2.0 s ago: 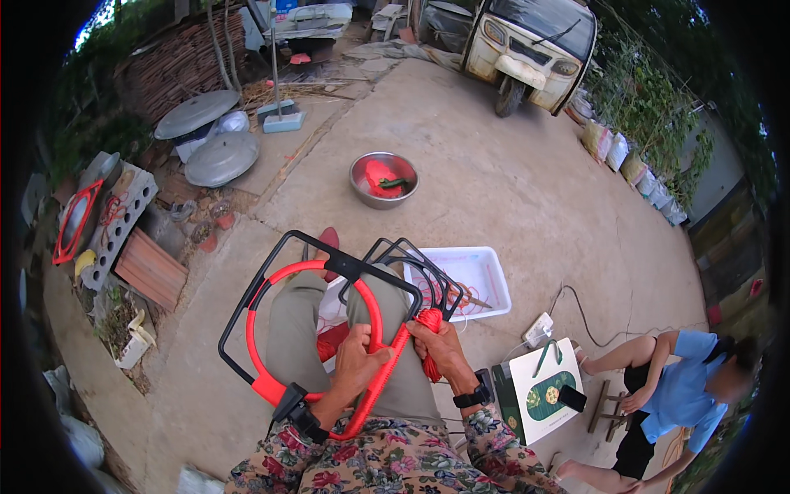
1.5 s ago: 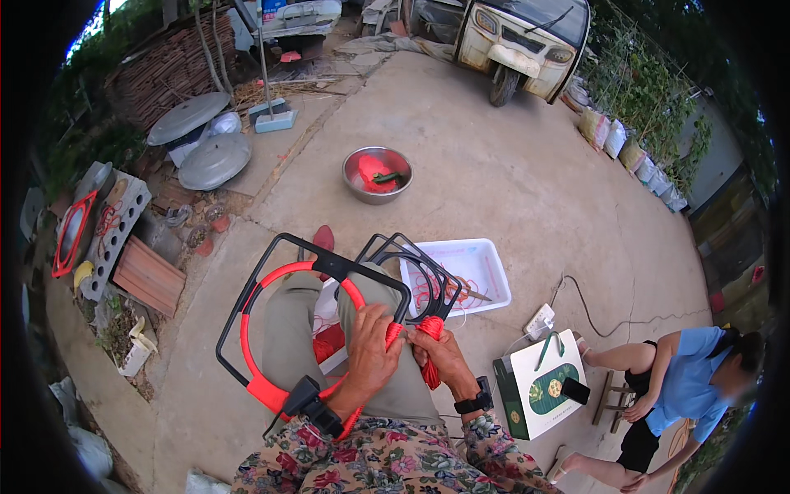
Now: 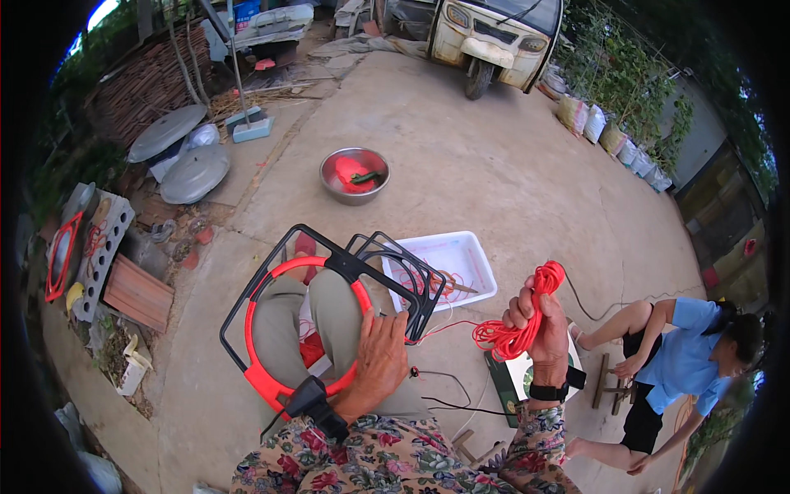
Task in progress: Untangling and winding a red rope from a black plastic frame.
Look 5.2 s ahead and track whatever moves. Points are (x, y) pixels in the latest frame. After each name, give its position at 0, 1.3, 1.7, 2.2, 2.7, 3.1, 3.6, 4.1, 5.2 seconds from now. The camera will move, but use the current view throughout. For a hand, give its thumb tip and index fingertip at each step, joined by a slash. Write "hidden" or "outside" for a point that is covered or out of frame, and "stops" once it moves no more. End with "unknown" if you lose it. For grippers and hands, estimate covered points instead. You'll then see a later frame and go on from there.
bundle of red rope: (528, 319) (551, 324) (438, 288) (406, 298) (395, 297) (395, 295) (437, 312) (488, 376) (422, 376)
left hand: (403, 347)/(406, 314) (383, 345)/(388, 329) (372, 344)/(372, 316) (380, 328)/(377, 312) (379, 329)/(374, 320) (382, 333)/(381, 329) (387, 356)/(387, 333) (386, 349)/(387, 328) (388, 349)/(389, 329)
right hand: (547, 294)/(529, 284) (567, 309)/(557, 300) (444, 291)/(445, 275) (393, 315)/(384, 306) (412, 322)/(407, 317) (391, 330)/(385, 326) (437, 316)/(438, 306) (489, 357)/(480, 359) (406, 376)/(410, 383)

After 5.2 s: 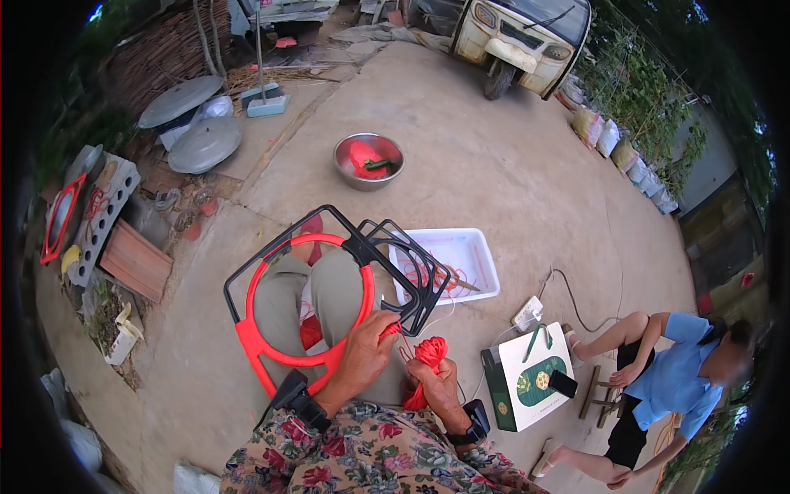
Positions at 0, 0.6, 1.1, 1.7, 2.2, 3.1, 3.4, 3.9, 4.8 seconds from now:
bundle of red rope: (426, 367) (427, 375) (442, 360) (407, 327) (390, 308) (406, 310) (419, 311) (488, 373) (427, 355)
left hand: (394, 337)/(397, 316) (396, 336)/(395, 325) (412, 335)/(410, 330) (405, 319)/(402, 318) (395, 310)/(394, 303) (402, 316)/(403, 309) (396, 309)/(398, 299) (415, 324)/(406, 324) (392, 348)/(398, 325)
right hand: (409, 366)/(413, 373) (411, 372)/(414, 380) (425, 359)/(429, 364) (397, 336)/(401, 319) (384, 324)/(381, 317) (398, 323)/(405, 301) (407, 321)/(414, 302) (501, 346)/(493, 348) (424, 337)/(416, 339)

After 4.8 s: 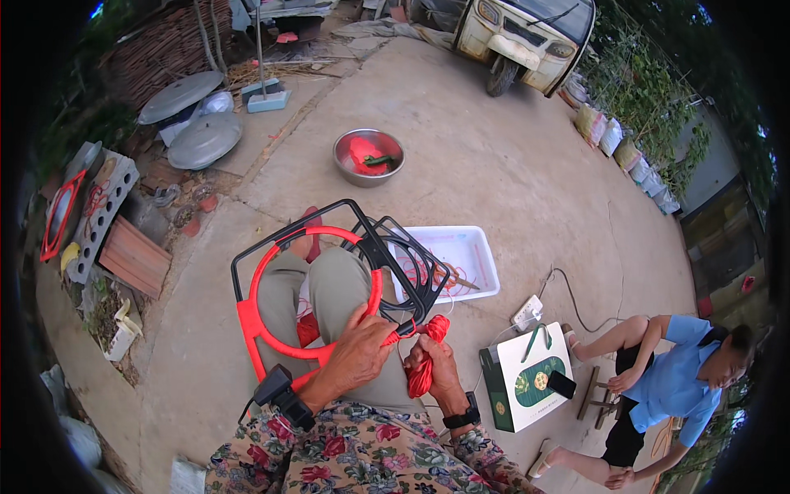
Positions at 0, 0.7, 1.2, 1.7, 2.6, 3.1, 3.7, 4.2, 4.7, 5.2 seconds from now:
bundle of red rope: (426, 356) (432, 381) (433, 386) (438, 379) (437, 382) (451, 378) (492, 339) (424, 293) (414, 302) (425, 295)
left hand: (390, 348)/(397, 325) (397, 349)/(401, 324) (394, 350)/(399, 329) (393, 346)/(397, 322) (400, 346)/(403, 325) (402, 346)/(417, 324) (375, 328)/(389, 312) (395, 323)/(390, 288) (396, 315)/(398, 300) (397, 315)/(398, 311)
right hand: (423, 337)/(415, 339) (419, 371)/(420, 379) (421, 376)/(428, 392) (428, 368)/(429, 377) (426, 370)/(431, 379) (441, 370)/(449, 379) (484, 330)/(485, 322) (415, 305)/(406, 293) (415, 309)/(409, 291) (429, 323)/(427, 321)

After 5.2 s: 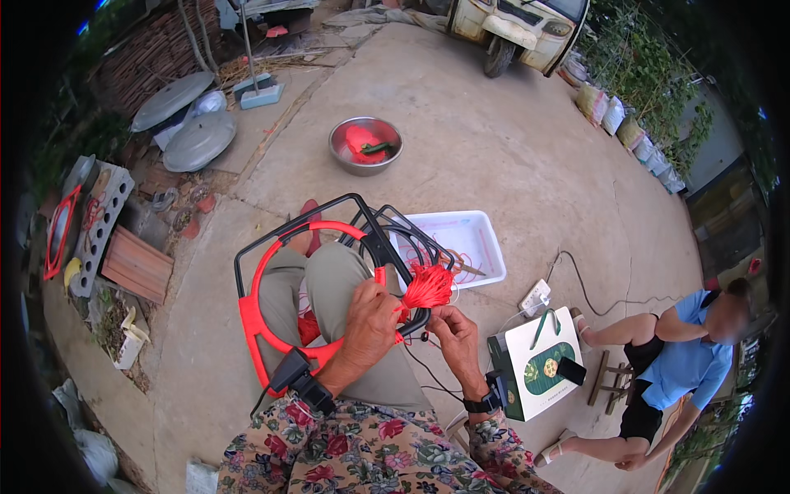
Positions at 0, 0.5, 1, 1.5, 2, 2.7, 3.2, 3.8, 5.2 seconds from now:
bundle of red rope: (423, 289) (414, 282) (412, 318) (466, 315) (426, 404) (423, 389) (446, 385) (441, 388) (406, 337)
left hand: (395, 311)/(396, 306) (394, 324)/(396, 315) (400, 353)/(398, 335) (401, 350)/(395, 337) (395, 332)/(388, 319) (391, 329)/(388, 314) (399, 332)/(403, 307) (394, 329)/(391, 324) (391, 303)/(388, 299)
right hand: (429, 317)/(428, 314) (402, 319)/(402, 310) (435, 337)/(432, 329) (482, 316)/(483, 305) (428, 389)/(413, 371) (401, 385)/(404, 388) (425, 384)/(425, 382) (422, 385)/(423, 386) (397, 341)/(397, 325)

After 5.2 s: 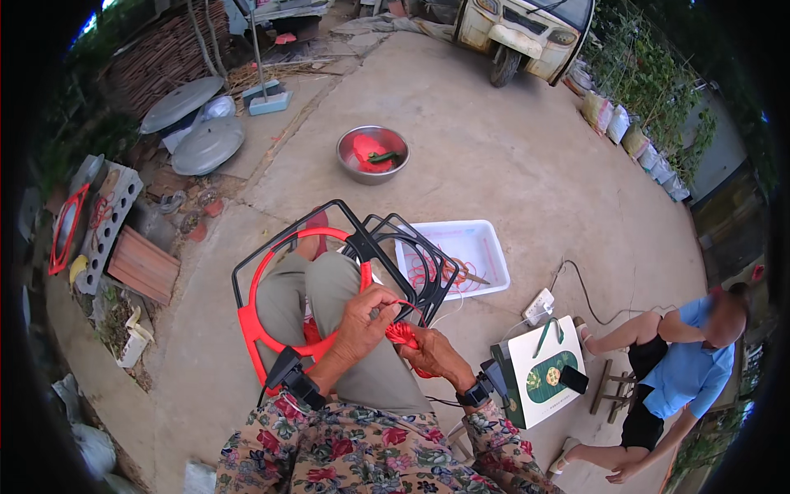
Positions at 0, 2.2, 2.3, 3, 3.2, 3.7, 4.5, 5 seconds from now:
bundle of red rope: (410, 343) (442, 371) (441, 364) (420, 350) (398, 359) (418, 367) (493, 295) (424, 357)
left hand: (397, 309)/(393, 304) (377, 334)/(381, 314) (378, 333)/(382, 314) (385, 334)/(386, 312) (387, 337)/(391, 312) (385, 336)/(387, 315) (403, 314)/(399, 309) (390, 306)/(395, 303)
right hand: (401, 347)/(401, 331) (432, 369)/(427, 365) (431, 360)/(425, 354) (401, 345)/(399, 352) (387, 367)/(394, 370) (403, 369)/(410, 378) (477, 293)/(484, 291) (423, 372)/(419, 359)

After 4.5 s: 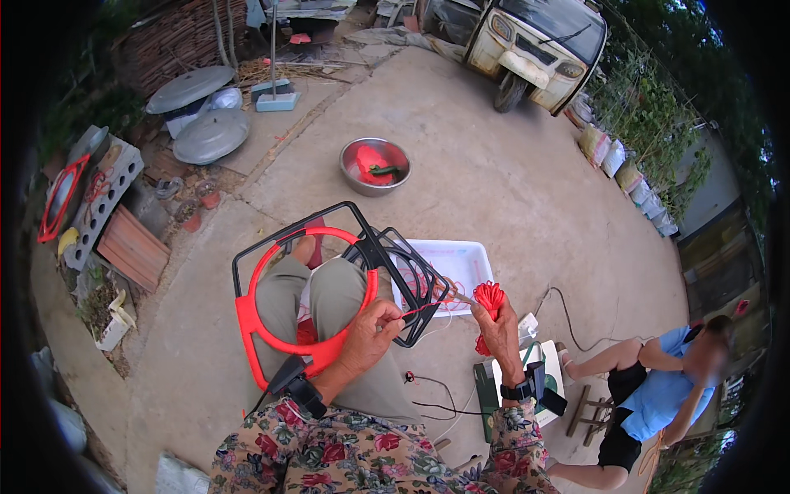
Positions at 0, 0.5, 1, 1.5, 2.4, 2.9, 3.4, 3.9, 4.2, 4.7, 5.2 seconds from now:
bundle of red rope: (488, 312) (417, 368) (434, 293) (405, 291) (377, 285) (456, 346) (441, 418) (412, 361) (406, 369) (422, 389) (408, 402)
left hand: (402, 325)/(398, 319) (390, 316)/(394, 314) (393, 318)/(391, 289) (381, 311)/(379, 298) (396, 311)/(383, 324) (385, 348)/(389, 332) (376, 347)/(381, 326) (379, 344)/(378, 328) (379, 343)/(378, 329) (381, 346)/(383, 327) (382, 339)/(386, 320)
right hand: (473, 310)/(479, 308) (416, 383)/(411, 370) (429, 307)/(426, 294) (416, 322)/(421, 307) (394, 331)/(392, 317) (491, 318)/(472, 325) (423, 411)/(418, 406) (394, 346)/(390, 350) (388, 365)/(391, 370) (396, 385)/(406, 399) (389, 400)/(401, 407)

